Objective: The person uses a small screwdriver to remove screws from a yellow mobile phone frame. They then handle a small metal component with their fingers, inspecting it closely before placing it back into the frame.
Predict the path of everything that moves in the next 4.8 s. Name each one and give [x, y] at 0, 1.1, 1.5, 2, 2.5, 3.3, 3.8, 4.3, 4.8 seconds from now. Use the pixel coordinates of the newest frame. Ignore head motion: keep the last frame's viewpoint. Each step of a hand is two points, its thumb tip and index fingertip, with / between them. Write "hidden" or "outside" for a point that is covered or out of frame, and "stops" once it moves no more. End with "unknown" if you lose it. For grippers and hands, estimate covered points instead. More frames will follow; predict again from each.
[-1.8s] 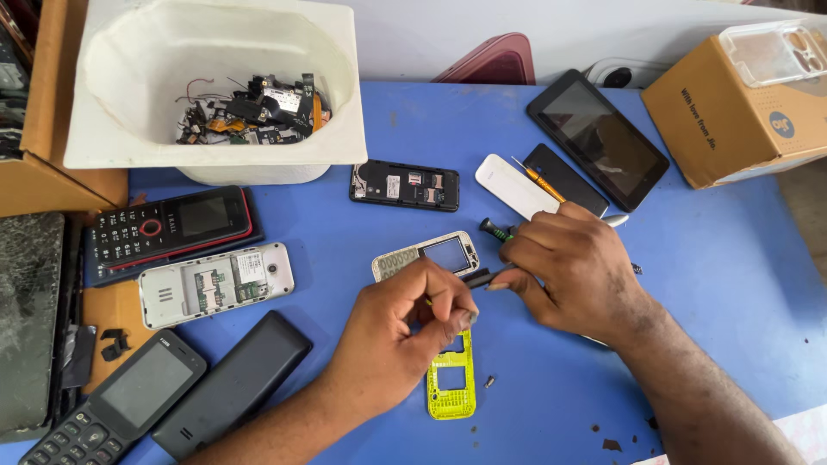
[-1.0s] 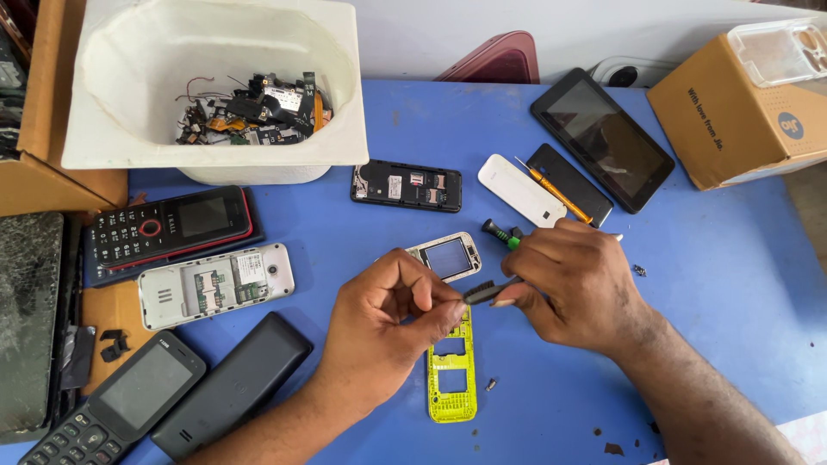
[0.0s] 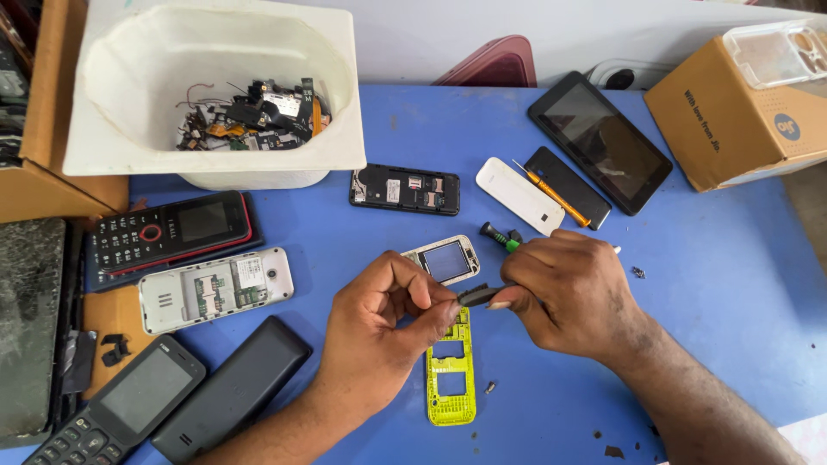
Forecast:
black and white toothbrush: [487, 294] [488, 302] [493, 294] [506, 310] [487, 306] [493, 296] [500, 289] [481, 309] [490, 288]
right hand: [491, 301]/[522, 290] [482, 311]/[525, 295] [489, 303]/[537, 288] [499, 313]/[535, 297] [480, 312]/[519, 300] [491, 296]/[526, 288] [497, 287]/[529, 283] [481, 316]/[516, 302] [485, 293]/[521, 280]

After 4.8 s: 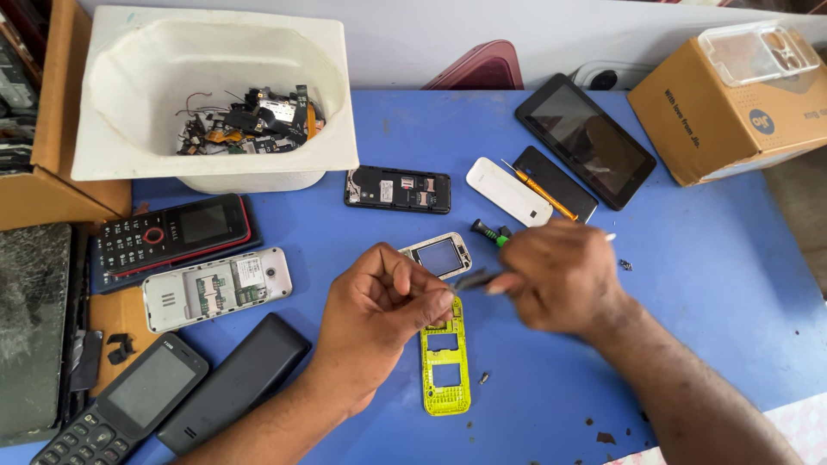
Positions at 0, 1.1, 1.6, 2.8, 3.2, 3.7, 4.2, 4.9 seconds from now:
black and white toothbrush: [483, 278] [477, 284] [470, 274] [478, 281] [484, 306] [485, 297] [468, 305] [465, 306]
left hand: [440, 298]/[404, 294] [444, 299]/[411, 291] [447, 300]/[420, 293] [447, 298]/[436, 273] [441, 292]/[428, 267] [441, 298]/[426, 272] [441, 294]/[427, 275] [436, 293]/[419, 273]
right hand: [479, 282]/[513, 269] [470, 284]/[504, 270] [470, 278]/[505, 269] [479, 284]/[507, 271] [480, 313]/[502, 288] [482, 303]/[509, 282] [470, 308]/[503, 292] [464, 311]/[496, 294]

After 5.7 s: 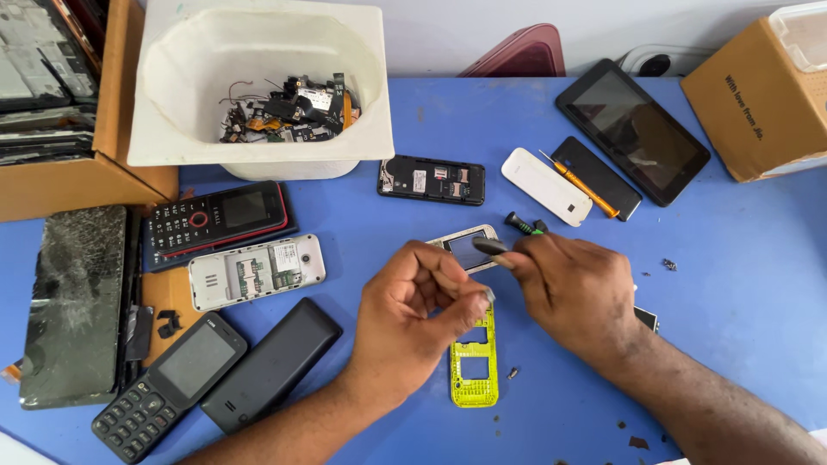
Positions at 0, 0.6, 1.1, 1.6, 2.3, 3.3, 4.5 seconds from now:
black and white toothbrush: [496, 248] [492, 280] [502, 286] [515, 270] [510, 265] [518, 283] [530, 251]
small metal component: [488, 294] [470, 285] [475, 287] [483, 268] [484, 270] [491, 287] [495, 279]
left hand: [479, 302]/[458, 280] [471, 289]/[481, 270] [474, 288]/[487, 280] [471, 274]/[482, 272] [478, 276]/[486, 277] [485, 291]/[498, 285] [481, 282]/[491, 282]
right hand: [503, 257]/[527, 259] [493, 283]/[520, 279] [496, 293]/[535, 267] [507, 275]/[546, 258] [505, 266]/[537, 255] [508, 288]/[541, 263] [524, 255]/[549, 243]

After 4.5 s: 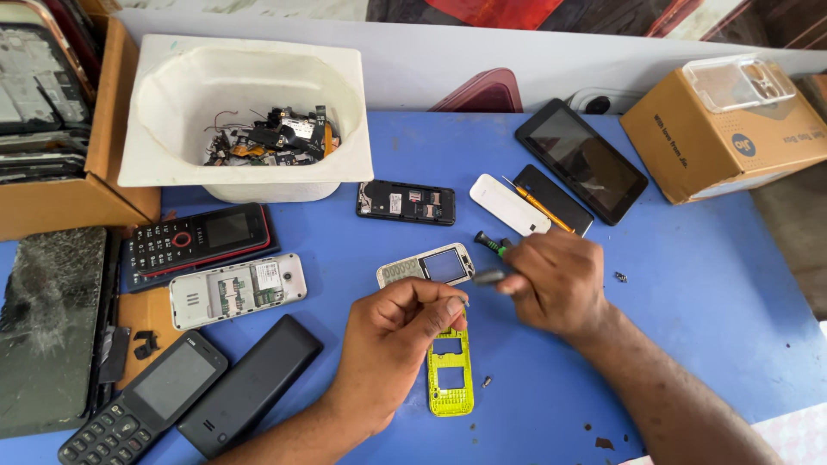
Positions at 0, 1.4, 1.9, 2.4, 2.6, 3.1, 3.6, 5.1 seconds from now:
black and white toothbrush: [495, 275] [489, 295] [480, 305] [471, 294] [483, 265] [480, 284] [491, 279] [466, 302]
small metal component: [464, 302] [449, 292] [453, 293] [447, 292] [456, 293] [451, 289] stops
right hand: [489, 279]/[513, 268] [485, 293]/[507, 290] [478, 310]/[501, 293] [471, 297]/[498, 286] [478, 273]/[512, 269] [478, 284]/[507, 281] [486, 285]/[511, 279] [467, 310]/[484, 285]

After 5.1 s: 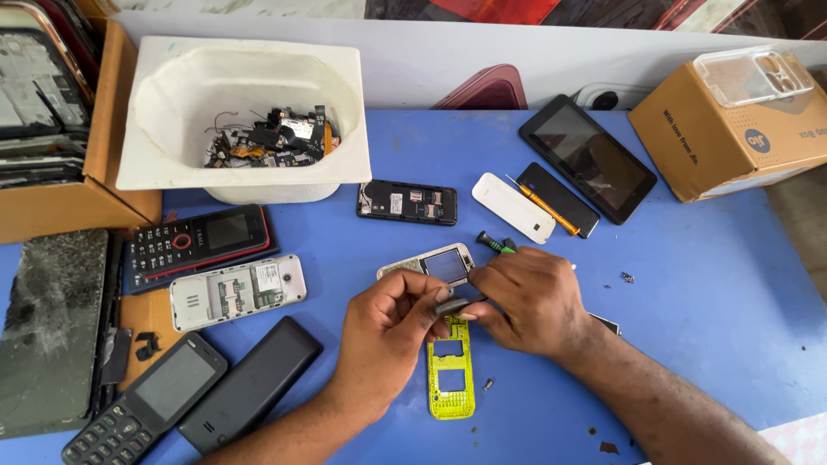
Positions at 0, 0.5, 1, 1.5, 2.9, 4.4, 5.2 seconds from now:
black and white toothbrush: [461, 304] [475, 310] [482, 295] [488, 299] [486, 301] [476, 293] [469, 312]
small metal component: [447, 291] [453, 294] [458, 302] [462, 308] [460, 307] [447, 298] [453, 304]
left hand: [443, 297]/[446, 299] [448, 298]/[452, 302] [449, 306]/[458, 304] [453, 309]/[461, 315] [451, 310]/[458, 316] [438, 304]/[445, 308] [439, 309]/[450, 304]
right hand: [463, 312]/[480, 286] [468, 319]/[487, 284] [477, 303]/[494, 276] [484, 308]/[506, 277] [480, 311]/[507, 280] [470, 309]/[510, 286] [464, 326]/[491, 296]

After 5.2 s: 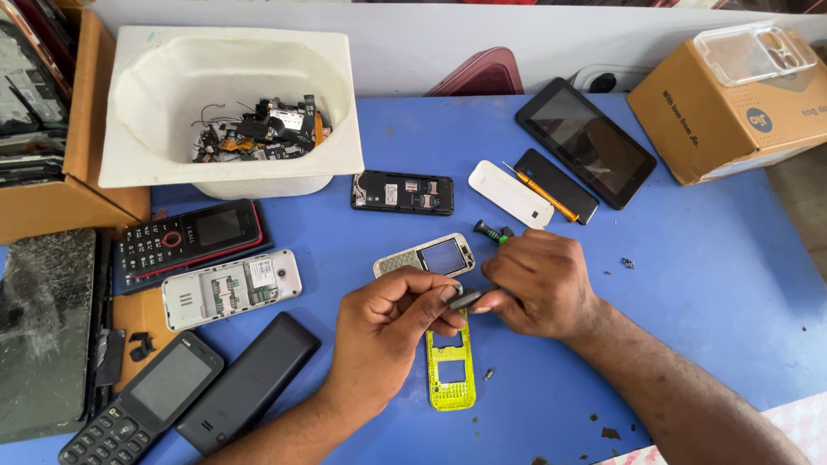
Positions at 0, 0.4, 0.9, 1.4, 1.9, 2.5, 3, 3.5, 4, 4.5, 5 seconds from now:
black and white toothbrush: [473, 297] [479, 286] [482, 289] [477, 283] [587, 273] [570, 364] [594, 391] stops
small metal component: [456, 289] [453, 290] [452, 293] [445, 285] hidden hidden hidden outside outside outside [511, 459]
left hand: [442, 294]/[453, 289] [441, 298]/[451, 293] [444, 298]/[445, 301] [433, 307]/[436, 285] [422, 299]/[436, 275] [460, 309]/[458, 306] outside outside outside outside outside/[505, 464]
right hand: [468, 312]/[496, 281] [471, 298]/[502, 272] [472, 300]/[499, 256] [470, 288]/[494, 252] [551, 277]/[587, 218] [534, 371]/[526, 352] [549, 450]/[551, 422] outside outside/[519, 461] outside/[519, 457] outside/[519, 447]

